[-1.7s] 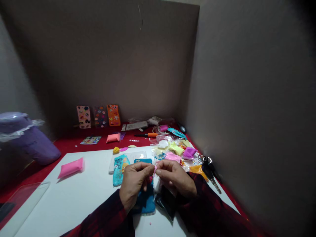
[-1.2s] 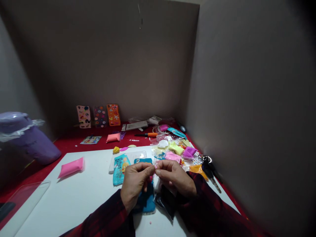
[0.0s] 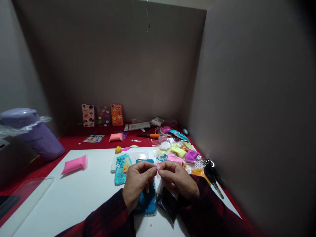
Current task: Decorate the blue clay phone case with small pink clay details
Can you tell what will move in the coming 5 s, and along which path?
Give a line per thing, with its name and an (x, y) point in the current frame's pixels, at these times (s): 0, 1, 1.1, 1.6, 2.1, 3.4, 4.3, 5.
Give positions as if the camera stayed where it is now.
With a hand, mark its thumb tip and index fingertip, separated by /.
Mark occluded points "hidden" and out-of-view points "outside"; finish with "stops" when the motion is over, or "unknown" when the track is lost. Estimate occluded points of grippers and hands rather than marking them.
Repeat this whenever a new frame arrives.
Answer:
small pink clay strip: (158, 169) (158, 168) (158, 168) (157, 170) (155, 172) (114, 166) (139, 178) (138, 175)
left hand: (159, 167)/(157, 171) (159, 167)/(158, 168) (160, 167)/(158, 169) (159, 169)/(156, 172) (155, 162)/(154, 166) (114, 165)/(113, 174) (141, 179)/(143, 189) (139, 178)/(143, 181)
right hand: (158, 171)/(159, 173) (158, 170)/(159, 174) (158, 170)/(159, 174) (157, 171)/(159, 177) (156, 172)/(160, 176) (154, 167)/(155, 176) (143, 158)/(143, 162) (138, 171)/(141, 175)

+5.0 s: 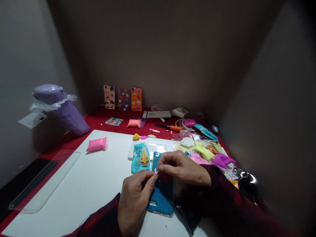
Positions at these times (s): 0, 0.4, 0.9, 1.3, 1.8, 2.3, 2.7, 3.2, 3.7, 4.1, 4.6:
small pink clay strip: (157, 171) (156, 173) (153, 174) (150, 183) (152, 181) (151, 190) (153, 184) (153, 182) (153, 185) (150, 179) (146, 172)
left hand: (158, 176)/(161, 179) (155, 177)/(161, 172) (150, 175)/(153, 181) (150, 176)/(152, 179) (139, 176)/(143, 186) (153, 179)/(154, 187) (153, 182)/(153, 188) (153, 178)/(152, 189) (154, 180)/(153, 186) (153, 177)/(152, 189) (147, 169)/(146, 182)
right hand: (158, 168)/(160, 172) (156, 171)/(160, 176) (153, 170)/(157, 178) (150, 175)/(154, 179) (149, 172)/(156, 178) (152, 184)/(155, 188) (152, 181)/(154, 182) (151, 182)/(153, 181) (151, 176)/(155, 183) (150, 183)/(154, 187) (156, 166)/(155, 168)

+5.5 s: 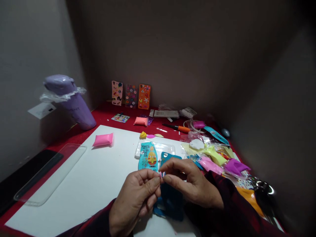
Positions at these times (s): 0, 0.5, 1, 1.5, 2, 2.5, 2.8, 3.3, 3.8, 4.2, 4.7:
left hand: (162, 174)/(160, 189) (163, 178)/(161, 185) (156, 168)/(162, 195) (162, 177)/(160, 188) (162, 175)/(159, 192) (162, 175)/(158, 190) (161, 174)/(158, 178) (162, 174)/(159, 189) (166, 179)/(161, 190) (167, 185)/(165, 183) (180, 200)/(166, 218)
right hand: (164, 178)/(160, 176) (164, 174)/(165, 179) (165, 175)/(166, 180) (163, 175)/(166, 183) (161, 181)/(161, 183) (165, 179)/(167, 184) (185, 155)/(184, 162) (198, 167)/(195, 168) (199, 169)/(194, 169) (201, 166)/(193, 166) (201, 172)/(193, 166)

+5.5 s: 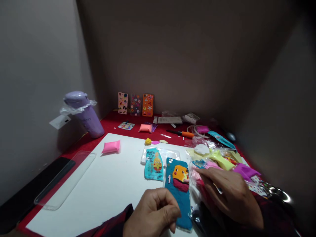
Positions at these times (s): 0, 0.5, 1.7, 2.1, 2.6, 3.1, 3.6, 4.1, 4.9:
small pink clay strip: hidden hidden (179, 206) (178, 202) (180, 209) (174, 199) (177, 202) (176, 200) (179, 203)
left hand: (186, 207)/(177, 216) (177, 189)/(173, 222) (182, 202)/(180, 212) (180, 199)/(178, 213) (178, 209)/(181, 218) (176, 193)/(176, 205) (180, 191)/(176, 220) (178, 188)/(181, 216) (183, 200)/(178, 212)
right hand: (206, 179)/(197, 172) (205, 180)/(197, 171) (204, 180)/(196, 174) (203, 181)/(195, 173) (202, 181)/(194, 174) (202, 182)/(194, 176) (181, 205)/(175, 200) (183, 205)/(176, 196) (184, 204)/(179, 206)

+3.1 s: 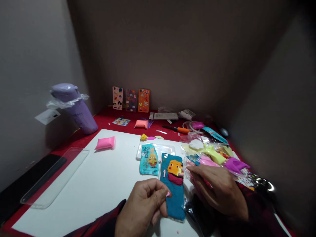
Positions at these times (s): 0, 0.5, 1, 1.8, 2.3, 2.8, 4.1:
left hand: (170, 187)/(170, 199) (174, 185)/(170, 213) (172, 183)/(175, 209) (177, 194)/(171, 206) (170, 182)/(174, 207) (174, 191)/(179, 206) (174, 189)/(178, 206)
right hand: (195, 176)/(188, 171) (175, 199)/(169, 195) (177, 199)/(170, 190) (178, 198)/(173, 200) (179, 194)/(173, 199) (181, 189)/(179, 199) (183, 176)/(187, 192)

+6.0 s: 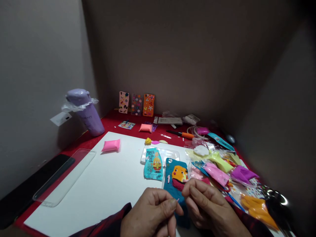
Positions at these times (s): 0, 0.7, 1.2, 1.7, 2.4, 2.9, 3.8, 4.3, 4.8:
left hand: (179, 197)/(181, 213) (179, 193)/(184, 214) (181, 192)/(181, 227) (178, 192)/(181, 212) (177, 191)/(176, 212) (178, 191)/(179, 213) (179, 191)/(176, 211) (180, 192)/(176, 214) (173, 182)/(180, 209)
right hand: (189, 186)/(185, 198) (182, 193)/(180, 196) (180, 195)/(182, 206) (182, 195)/(177, 193) (180, 199)/(177, 205) (180, 199)/(178, 208) (178, 203)/(176, 202) (179, 204)/(177, 204) (181, 200)/(180, 207)

